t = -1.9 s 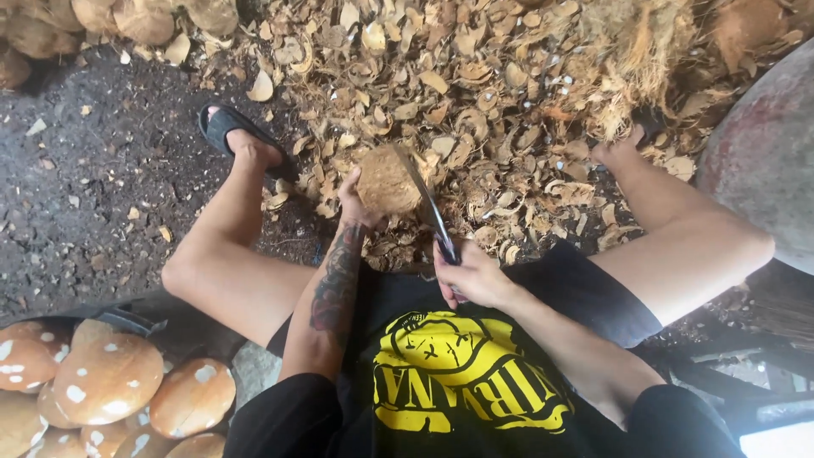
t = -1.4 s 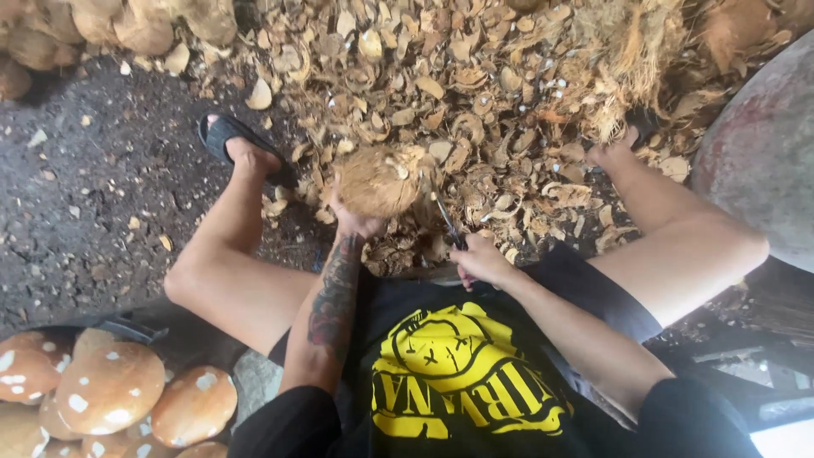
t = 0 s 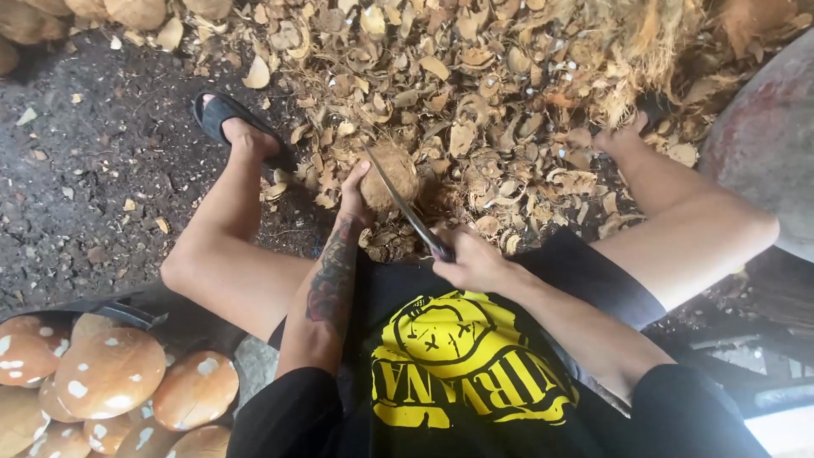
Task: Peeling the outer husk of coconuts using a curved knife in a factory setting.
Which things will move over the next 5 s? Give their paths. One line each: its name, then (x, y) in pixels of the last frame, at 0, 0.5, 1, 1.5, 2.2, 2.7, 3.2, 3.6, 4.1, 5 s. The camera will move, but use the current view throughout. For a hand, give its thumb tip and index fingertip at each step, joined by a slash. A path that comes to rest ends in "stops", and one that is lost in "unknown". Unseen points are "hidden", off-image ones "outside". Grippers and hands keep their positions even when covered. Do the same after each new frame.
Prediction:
round brown coconut: (388, 178) (391, 176) (382, 169) (383, 168) (380, 170) (383, 173) (370, 169) (386, 173) (379, 163) (386, 170)
curved knife with dark handle: (404, 205) (411, 198) (447, 188) (462, 216) (431, 202) (426, 203) (435, 200) (433, 204) (475, 220) (433, 209)
left hand: (366, 160)/(382, 155) (375, 163)/(374, 148) (357, 157)/(362, 145) (368, 156)/(354, 141) (350, 150)/(375, 148) (348, 152)/(371, 145) (344, 145)/(373, 143) (378, 153)/(376, 125) (332, 147)/(364, 141) (364, 148)/(370, 138)
right hand: (438, 267)/(445, 264) (435, 258)/(448, 265) (459, 244)/(461, 245) (452, 244)/(455, 245) (451, 242)/(456, 251) (442, 268)/(441, 268) (444, 242)/(447, 233) (444, 262)/(446, 259) (461, 241)/(464, 249) (450, 263)/(449, 260)

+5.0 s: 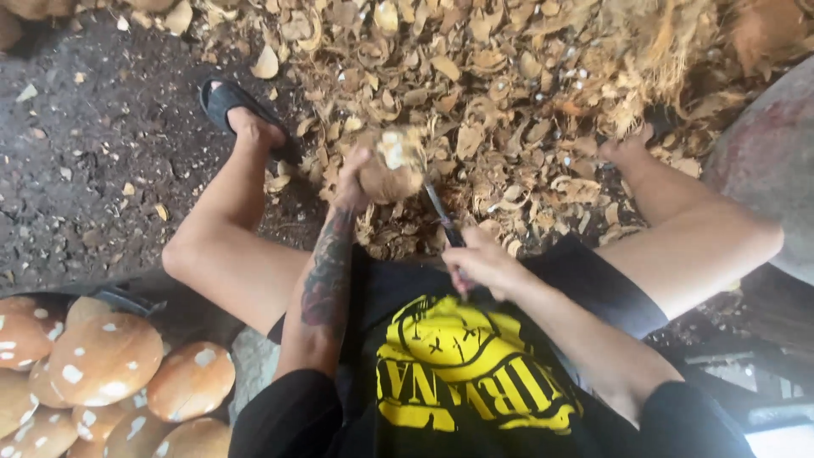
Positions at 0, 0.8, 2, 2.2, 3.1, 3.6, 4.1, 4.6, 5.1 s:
round brown coconut: (389, 165) (392, 166) (375, 151) (379, 156) (379, 164) (377, 170) (385, 176) (391, 177) (380, 171)
curved knife with dark handle: (438, 206) (446, 174) (469, 218) (482, 178) (444, 194) (438, 205) (612, 204) (496, 144) (426, 197)
left hand: (368, 142)/(374, 133) (354, 145)/(381, 138) (327, 146)/(355, 137) (340, 140)/(362, 130) (336, 134)/(366, 135) (337, 141)/(370, 146) (353, 151)/(380, 150) (356, 149)/(382, 148) (341, 148)/(369, 140)
right hand: (453, 260)/(452, 258) (438, 240)/(439, 240) (472, 251)/(474, 257) (476, 223)/(480, 229) (462, 243)/(459, 239) (462, 234)/(457, 237) (463, 236)/(466, 237) (467, 229)/(469, 236) (441, 251)/(442, 249)

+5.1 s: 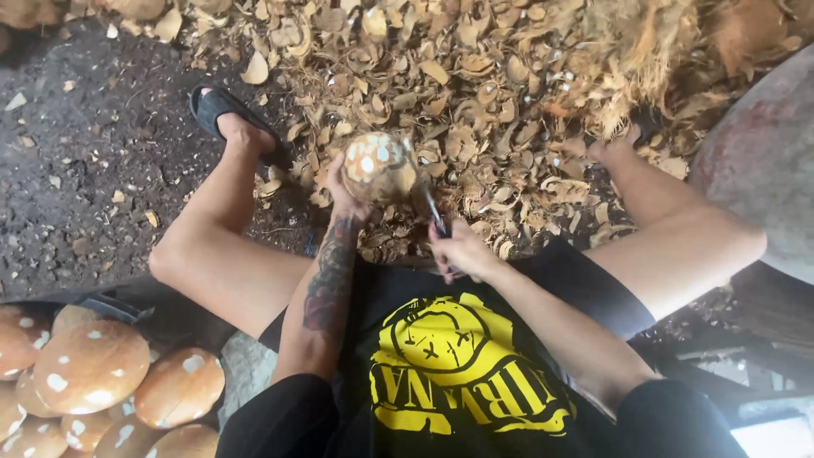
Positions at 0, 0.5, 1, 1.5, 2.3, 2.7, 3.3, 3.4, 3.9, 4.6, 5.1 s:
curved knife with dark handle: (426, 195) (556, 300) (568, 161) (474, 179) (611, 322) (471, 177) (487, 176) (543, 131) (482, 167) (446, 182) (498, 258)
left hand: (340, 144)/(369, 137) (354, 143)/(379, 149) (358, 151)/(383, 150) (338, 143)/(371, 138) (351, 150)/(377, 149) (343, 146)/(382, 139) (356, 146)/(373, 145) (361, 148)/(381, 150) (351, 150)/(371, 149) (348, 147)/(369, 135) (355, 143)/(382, 147)
right hand: (440, 249)/(441, 247) (462, 242)/(464, 238) (472, 234)/(501, 183) (463, 226)/(468, 245) (465, 239)/(469, 240) (463, 218)/(469, 242) (475, 224)/(476, 234) (476, 215)/(477, 226) (470, 216)/(473, 236) (431, 237)/(433, 241) (464, 232)/(467, 237)

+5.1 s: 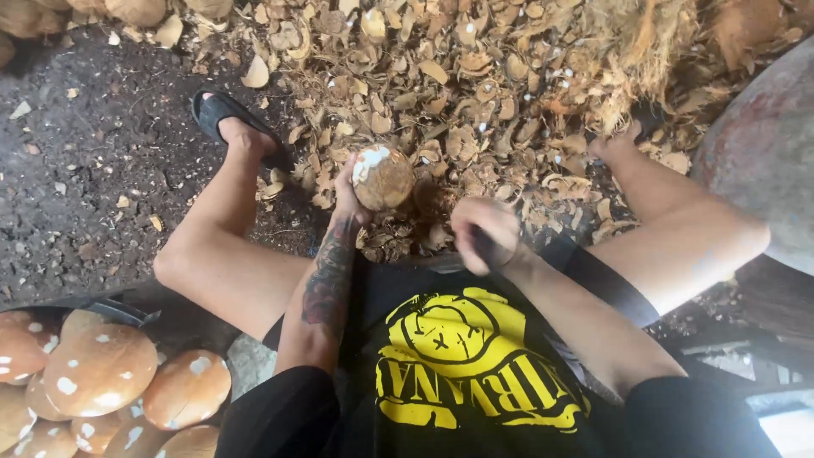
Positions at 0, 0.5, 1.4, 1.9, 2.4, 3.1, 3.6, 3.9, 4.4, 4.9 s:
round brown coconut: (382, 178) (381, 171) (380, 165) (390, 164) (387, 165) (395, 162) (386, 160) (388, 173) (391, 172) (388, 161)
curved knife with dark handle: (496, 258) (416, 195) (606, 314) (456, 160) (422, 190) (442, 194) (455, 187) (472, 179) (449, 207) (430, 167)
left hand: (351, 151)/(378, 153) (342, 147)/(366, 140) (348, 139)/(383, 147) (356, 139)/(383, 141) (373, 146)/(370, 142) (367, 141)/(371, 143) (340, 146)/(377, 135) (351, 147)/(388, 140) (356, 146)/(376, 146) (345, 149)/(381, 135)
right hand: (462, 234)/(464, 239) (430, 254)/(434, 259) (457, 260)/(463, 268) (460, 240)/(471, 237) (447, 240)/(446, 220) (448, 242)/(454, 248) (454, 230)/(457, 239) (456, 225)/(458, 232) (450, 243)/(455, 253) (415, 230)/(421, 224)

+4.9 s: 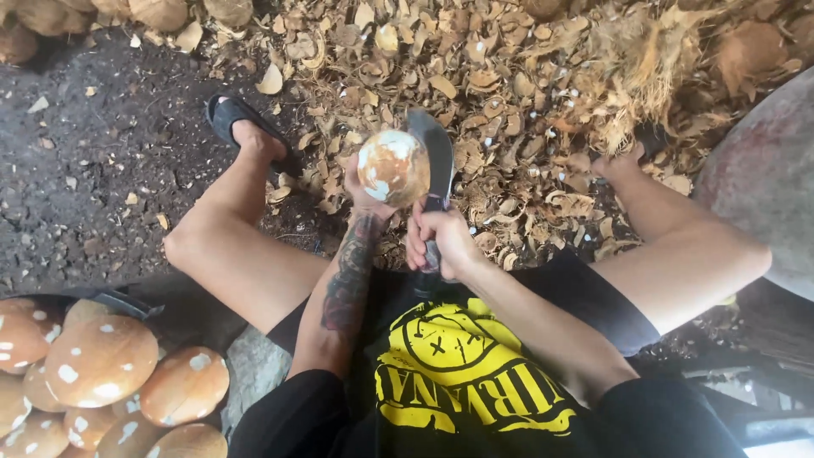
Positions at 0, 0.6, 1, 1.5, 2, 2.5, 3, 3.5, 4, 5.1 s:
round brown coconut: (393, 168) (389, 186) (396, 173) (391, 164) (395, 179) (385, 185) (394, 189) (388, 171) (390, 185) (376, 176)
curved knife with dark handle: (438, 172) (694, 313) (437, 204) (402, 174) (583, 304) (478, 146) (446, 183) (469, 169) (451, 219) (456, 236)
left hand: (351, 154)/(387, 142) (357, 162)/(383, 161) (367, 158)/(387, 152) (361, 153)/(379, 145) (368, 160)/(386, 159) (360, 159)/(383, 160) (367, 160)/(384, 156) (344, 160)/(384, 153) (345, 153)/(378, 149) (343, 160)/(364, 159)
right hand: (420, 234)/(426, 228) (497, 285)/(504, 293) (446, 255)/(449, 262) (441, 232)/(439, 206) (465, 242)/(472, 234) (464, 225)/(461, 228) (456, 234)/(458, 234) (470, 214)/(474, 230) (457, 247)/(461, 253) (449, 242)/(444, 245)

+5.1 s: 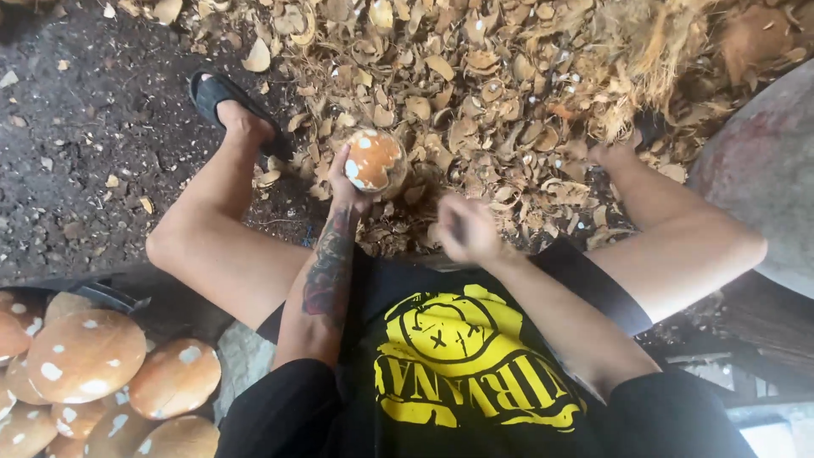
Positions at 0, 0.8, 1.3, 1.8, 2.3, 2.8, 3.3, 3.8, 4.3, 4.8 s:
round brown coconut: (375, 163) (382, 171) (378, 158) (397, 186) (386, 168) (384, 162) (384, 172) (382, 159) (391, 173) (382, 168)
curved knife with dark handle: (458, 229) (429, 202) (649, 259) (485, 156) (437, 198) (522, 264) (489, 172) (431, 203) (671, 230) (508, 144)
left hand: (342, 144)/(363, 144) (359, 142)/(374, 140) (346, 139)/(372, 134) (365, 157)/(382, 159) (348, 139)/(383, 138) (351, 140)/(378, 139) (344, 147)/(368, 148) (350, 135)/(378, 134) (368, 148)/(388, 150) (350, 132)/(376, 132)
right hand: (450, 235)/(446, 238) (436, 233)/(442, 242) (473, 239)/(476, 239) (463, 215)/(463, 229) (453, 251)/(454, 249) (456, 237)/(460, 233) (448, 243)/(454, 253) (438, 240)/(442, 239) (489, 242)/(498, 245) (477, 223)/(482, 228)

